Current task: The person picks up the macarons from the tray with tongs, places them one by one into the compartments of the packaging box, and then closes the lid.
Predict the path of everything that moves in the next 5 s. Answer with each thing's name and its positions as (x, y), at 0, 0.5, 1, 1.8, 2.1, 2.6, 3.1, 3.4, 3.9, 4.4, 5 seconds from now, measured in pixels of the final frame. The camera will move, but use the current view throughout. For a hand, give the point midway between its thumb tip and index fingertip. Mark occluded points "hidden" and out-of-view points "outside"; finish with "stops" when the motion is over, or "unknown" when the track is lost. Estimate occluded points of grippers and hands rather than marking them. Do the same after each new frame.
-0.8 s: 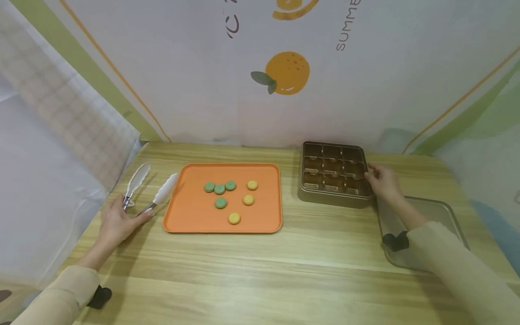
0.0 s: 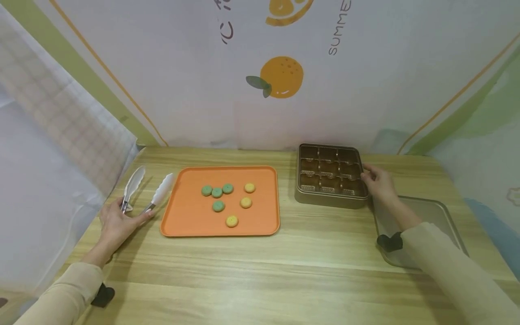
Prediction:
metal tongs with white tips: (134, 210) (130, 212) (158, 221) (163, 209) (163, 208) (164, 207) (161, 210) (160, 211) (191, 198) (244, 186) (269, 183)
green macaron: (206, 190) (206, 190) (206, 190) (206, 190) (206, 190) (207, 190) (204, 190) (203, 188) (235, 180) (287, 175) (310, 178)
left hand: (134, 206) (134, 206) (162, 218) (165, 207) (167, 206) (167, 205) (165, 208) (164, 209) (194, 198) (246, 188) (271, 185)

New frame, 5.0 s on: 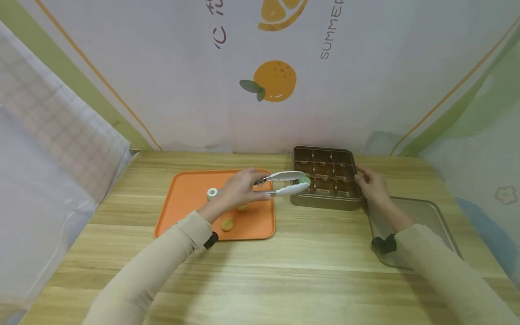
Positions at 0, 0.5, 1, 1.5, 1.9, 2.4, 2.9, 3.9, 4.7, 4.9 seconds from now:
metal tongs with white tips: (264, 186) (269, 182) (270, 181) (268, 182) (229, 191) (170, 221) (168, 227) (169, 228) (187, 212) (200, 205)
green macaron: (213, 210) (213, 210) (213, 210) (213, 210) (213, 210) (213, 210) (213, 210) (213, 209) (230, 192) (243, 187)
left hand: (266, 188) (272, 184) (272, 182) (269, 183) (233, 192) (177, 220) (173, 226) (173, 227) (190, 210) (203, 206)

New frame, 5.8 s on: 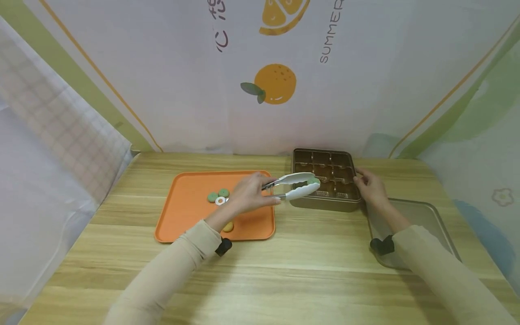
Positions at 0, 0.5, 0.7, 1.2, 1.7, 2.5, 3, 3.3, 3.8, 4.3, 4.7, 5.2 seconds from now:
metal tongs with white tips: (274, 191) (288, 189) (292, 188) (294, 188) (291, 189) (223, 199) (184, 212) (174, 216) stops
green macaron: (313, 181) (326, 182) (328, 184) hidden hidden (321, 193) stops
left hand: (275, 191) (290, 190) (293, 190) (295, 189) (291, 190) (227, 200) (187, 209) (177, 214) stops

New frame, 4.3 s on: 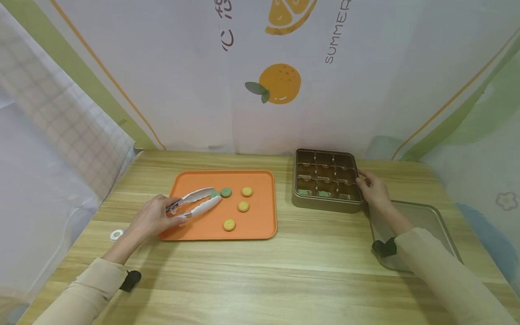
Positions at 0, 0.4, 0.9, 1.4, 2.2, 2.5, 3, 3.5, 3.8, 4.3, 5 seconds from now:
metal tongs with white tips: (175, 212) (176, 212) (174, 213) (181, 207) (240, 190) (264, 188) (289, 189) (307, 189) (312, 191) stops
green macaron: (214, 194) (215, 194) (213, 193) (223, 186) (281, 175) (304, 177) (328, 181) (346, 184) (349, 186) (351, 186) (347, 192)
left hand: (179, 210) (179, 210) (178, 211) (186, 203) (243, 189) (266, 190) (291, 189) (310, 190) (314, 192) stops

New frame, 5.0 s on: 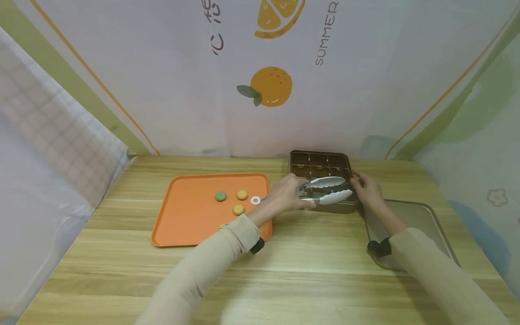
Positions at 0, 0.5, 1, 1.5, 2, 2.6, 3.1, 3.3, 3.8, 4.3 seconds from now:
metal tongs with white tips: (307, 193) (283, 199) (237, 205) (198, 212) (184, 214) (184, 213) (185, 213) (185, 213) (185, 210) (207, 196)
green macaron: (220, 196) (220, 196) (220, 196) (220, 196) (220, 196) (220, 196) (220, 194) (221, 194) (220, 189) (243, 177)
left hand: (308, 194) (286, 198) (242, 205) (202, 210) (187, 214) (186, 212) (186, 213) (187, 212) (188, 208) (211, 194)

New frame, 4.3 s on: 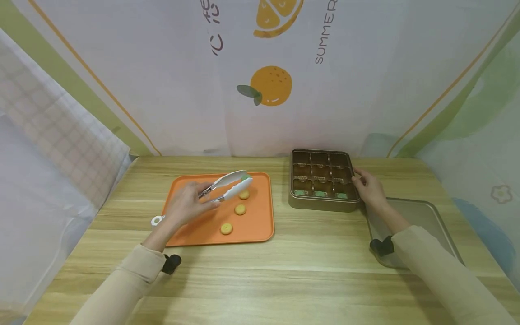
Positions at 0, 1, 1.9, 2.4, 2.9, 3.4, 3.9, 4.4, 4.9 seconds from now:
metal tongs with white tips: (209, 196) (264, 178) (274, 177) (263, 184) (217, 214) (180, 238) stops
green macaron: (245, 177) (298, 167) hidden hidden (301, 178) stops
left hand: (213, 194) (267, 178) (275, 179) (264, 183) (221, 213) (188, 235) stops

